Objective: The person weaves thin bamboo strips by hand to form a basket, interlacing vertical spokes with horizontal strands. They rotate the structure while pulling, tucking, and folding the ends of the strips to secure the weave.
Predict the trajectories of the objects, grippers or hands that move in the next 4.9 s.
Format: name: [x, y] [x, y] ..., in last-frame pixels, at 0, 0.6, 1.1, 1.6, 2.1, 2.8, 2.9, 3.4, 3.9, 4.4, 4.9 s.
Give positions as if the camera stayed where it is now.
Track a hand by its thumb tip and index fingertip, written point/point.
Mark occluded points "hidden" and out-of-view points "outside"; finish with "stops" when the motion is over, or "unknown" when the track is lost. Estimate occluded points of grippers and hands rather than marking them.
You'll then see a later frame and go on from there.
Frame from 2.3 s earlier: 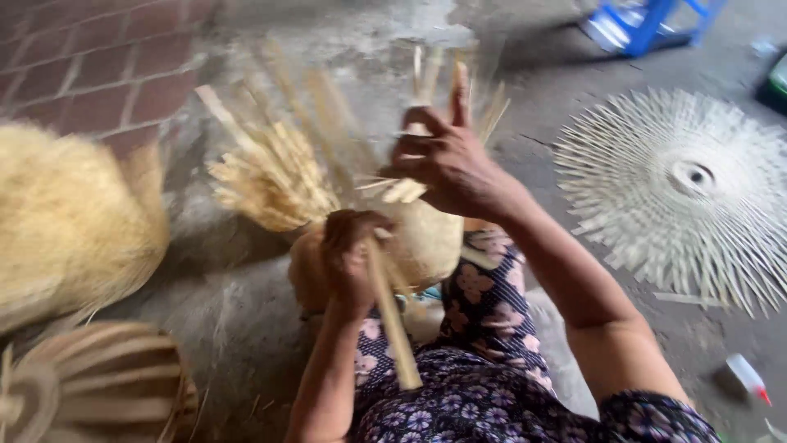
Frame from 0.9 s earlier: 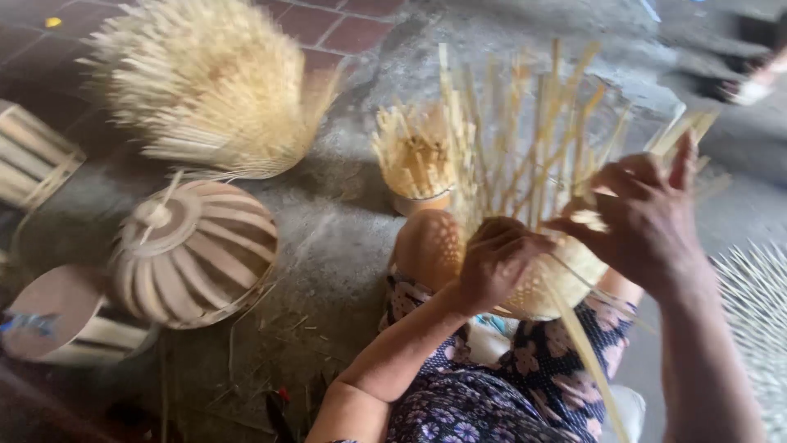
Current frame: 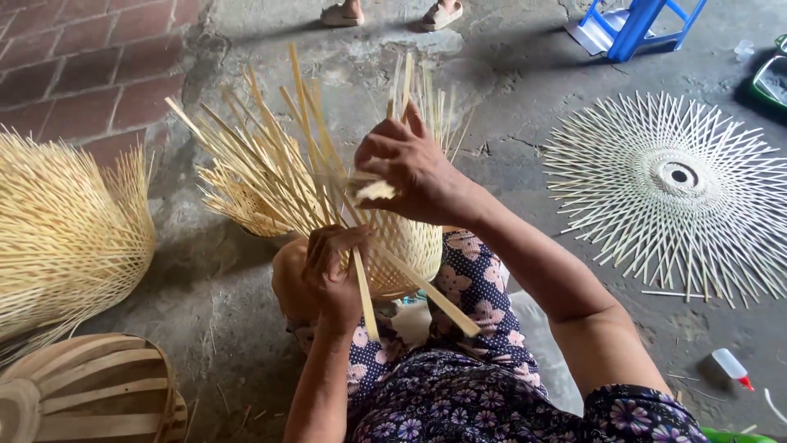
left hand: [369, 236]/[362, 238] [358, 245]/[348, 234] [331, 213]/[295, 200] [362, 221]/[331, 208] [377, 229]/[356, 246] [364, 228]/[355, 218] [366, 225]/[356, 220] [369, 228]/[361, 230] [365, 221]/[346, 218] [374, 231]/[366, 226] [367, 221]/[371, 229]
right hand: [359, 205]/[361, 182] [354, 210]/[361, 191] [355, 194]/[362, 174] [375, 177]/[382, 162] [368, 195]/[377, 176] [369, 203]/[366, 173] [367, 181]/[387, 165] [359, 193]/[364, 171] [369, 211]/[366, 199] [373, 147]/[379, 147] [359, 180]/[359, 159]

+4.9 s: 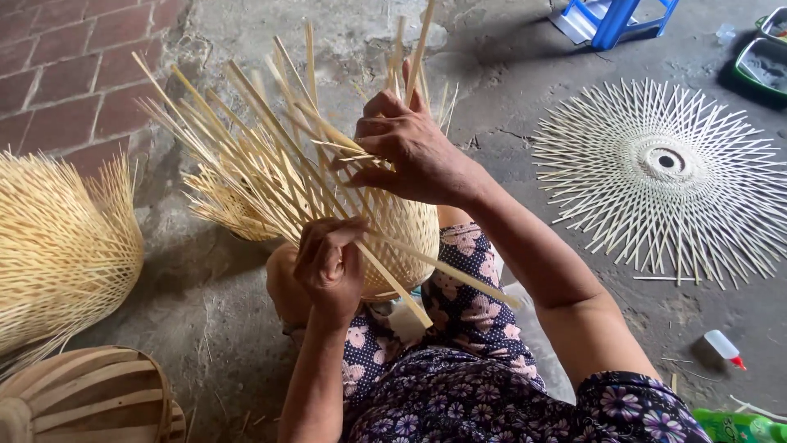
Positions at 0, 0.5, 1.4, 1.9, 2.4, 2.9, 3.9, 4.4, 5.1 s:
left hand: [353, 221]/[357, 229] [359, 215]/[340, 215] [352, 222]/[330, 219] [364, 227]/[355, 227] [358, 221]/[343, 220] [356, 224]/[339, 223] [323, 223]/[285, 205] [333, 213]/[317, 206] [368, 222]/[355, 214]
right hand: [343, 180]/[343, 159] [364, 206]/[353, 184] [368, 164]/[368, 156] [348, 188]/[355, 156] [374, 198]/[370, 178] [347, 179]/[341, 155] [346, 182]/[346, 165] [381, 169]/[382, 148] [371, 174]/[373, 156]

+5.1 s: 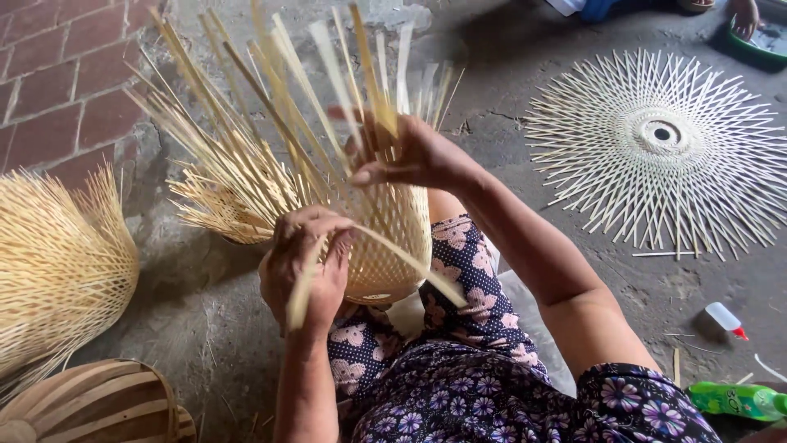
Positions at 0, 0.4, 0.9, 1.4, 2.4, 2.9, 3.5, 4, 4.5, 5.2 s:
left hand: [354, 226]/[339, 219] [350, 222]/[342, 231] [348, 220]/[332, 218] [345, 222]/[339, 228] [303, 222]/[275, 222] [347, 222]/[308, 198] [349, 228]/[318, 213] [343, 230]/[312, 219] [351, 230]/[334, 228] [351, 231]/[339, 228]
right hand: [354, 175]/[355, 157] [340, 194]/[354, 169] [344, 181]/[355, 151] [313, 195]/[362, 165] [360, 179]/[357, 156] [341, 171]/[346, 157] [339, 177]/[345, 167] [339, 176]/[345, 163] [352, 192]/[338, 146] [354, 205]/[358, 188]

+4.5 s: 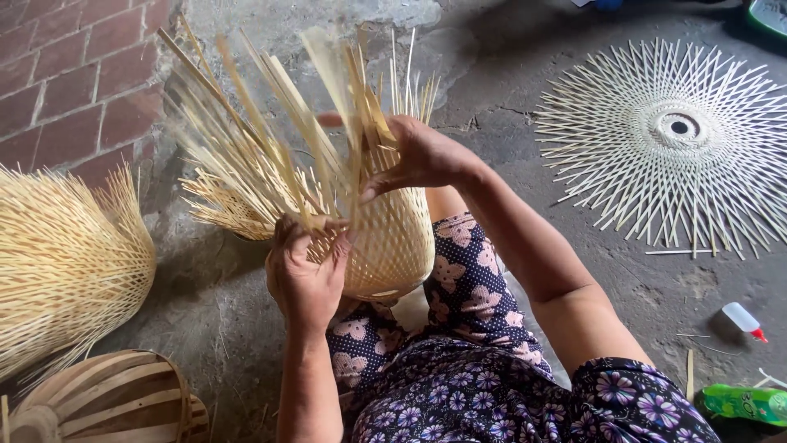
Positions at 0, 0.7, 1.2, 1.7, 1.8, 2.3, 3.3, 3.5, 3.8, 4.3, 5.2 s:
left hand: [357, 229]/[339, 228] [356, 231]/[344, 227] [334, 231]/[335, 230] [348, 233]/[343, 231] [343, 226]/[329, 227] [341, 230]/[324, 227] [359, 234]/[356, 235] [343, 226]/[344, 229] [351, 225]/[332, 227] [343, 222]/[333, 226] [342, 229]/[324, 227]
right hand: [357, 192]/[343, 147] [359, 204]/[363, 188] [335, 193]/[345, 160] [333, 207]/[348, 175] [348, 214]/[346, 193] [336, 166]/[340, 151] [336, 205]/[340, 170] [339, 206]/[337, 177] [352, 203]/[348, 186] [344, 198]/[343, 178] [341, 168]/[324, 141]

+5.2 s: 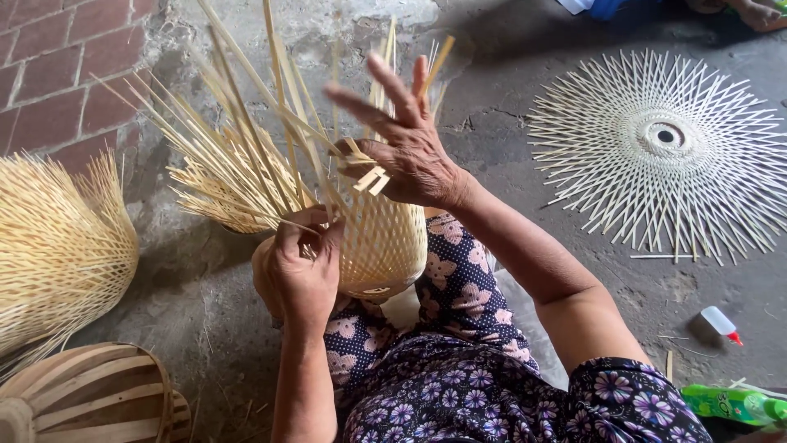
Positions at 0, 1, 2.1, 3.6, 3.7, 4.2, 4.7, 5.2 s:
left hand: [343, 223]/[325, 220] [349, 224]/[314, 202] [350, 221]/[333, 220] [315, 206]/[282, 186] [324, 211]/[306, 201] [323, 210]/[308, 205] [348, 225]/[333, 211] [359, 227]/[349, 222]
right hand: [344, 161]/[329, 132] [353, 162]/[362, 149] [355, 201]/[358, 185] [349, 173]/[351, 152] [372, 164]/[370, 146] [363, 150]/[375, 143] [354, 168]/[347, 145] [334, 194]/[339, 167]

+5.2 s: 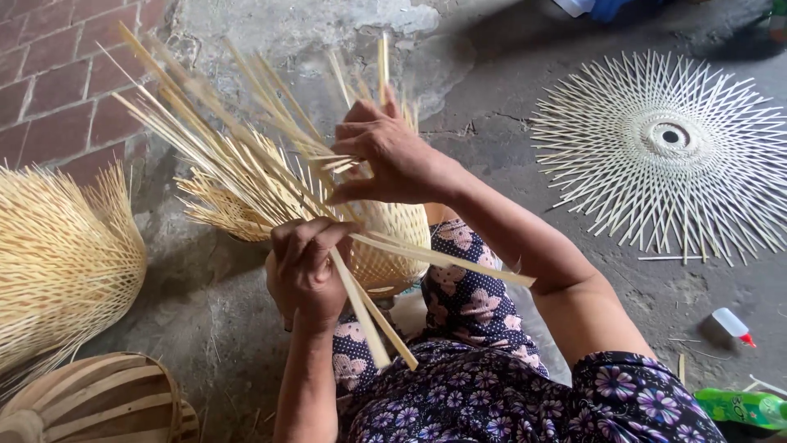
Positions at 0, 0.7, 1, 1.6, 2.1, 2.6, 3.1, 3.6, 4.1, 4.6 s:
left hand: [359, 230]/[349, 226] [347, 228]/[335, 218] [349, 227]/[338, 225] [352, 226]/[336, 219] [345, 223]/[331, 225] [384, 266]/[331, 225] [396, 270]/[355, 218] [334, 221]/[297, 196] [344, 221]/[312, 217] [342, 224]/[314, 207]
right hand: [335, 198]/[338, 171] [342, 193]/[350, 161] [341, 190]/[338, 160] [361, 206]/[354, 192] [340, 186]/[344, 155] [335, 176]/[340, 165] [353, 183]/[364, 172] [382, 184]/[390, 169] [352, 178]/[365, 161] [347, 183]/[355, 168]

